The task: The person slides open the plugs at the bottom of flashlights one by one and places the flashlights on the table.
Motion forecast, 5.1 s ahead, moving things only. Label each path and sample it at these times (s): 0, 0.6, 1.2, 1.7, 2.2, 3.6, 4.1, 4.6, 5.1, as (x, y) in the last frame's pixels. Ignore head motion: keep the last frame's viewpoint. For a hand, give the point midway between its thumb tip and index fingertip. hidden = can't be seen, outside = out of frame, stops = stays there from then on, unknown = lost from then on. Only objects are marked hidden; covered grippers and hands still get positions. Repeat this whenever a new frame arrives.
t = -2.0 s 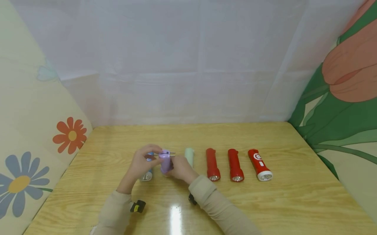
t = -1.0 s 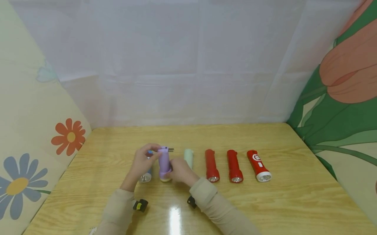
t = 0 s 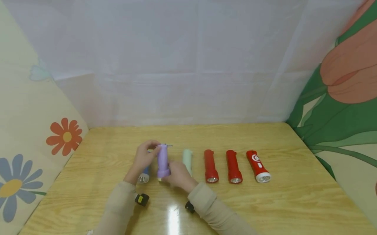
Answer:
purple flashlight: (163, 162) (164, 162) (164, 162) (164, 164) (164, 164) (166, 167) (167, 170) stops
left hand: (161, 147) (162, 146) (164, 147) (165, 148) (166, 150) (169, 150) (171, 154) (171, 157) (172, 158)
right hand: (164, 175) (165, 176) (166, 175) (166, 175) (166, 176) (173, 169) (185, 172) (194, 175) (202, 175)

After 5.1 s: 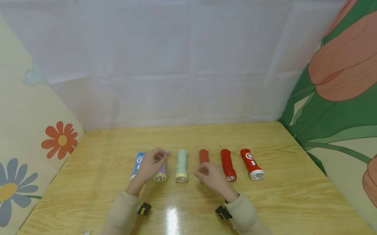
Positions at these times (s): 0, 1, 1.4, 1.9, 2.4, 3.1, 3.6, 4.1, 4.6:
left hand: (167, 158) (175, 152) (176, 151) (180, 152) (181, 152) (181, 151) (181, 149) stops
right hand: (197, 174) (190, 178) (187, 178) (185, 178) (184, 177) (183, 177) (183, 175) stops

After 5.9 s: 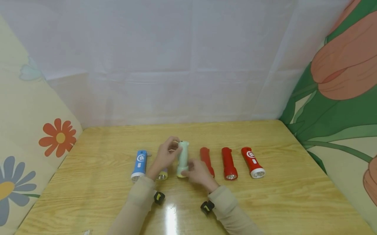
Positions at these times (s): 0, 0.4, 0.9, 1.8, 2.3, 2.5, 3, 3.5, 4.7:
left hand: (182, 146) (182, 147) (180, 145) (179, 149) (180, 152) stops

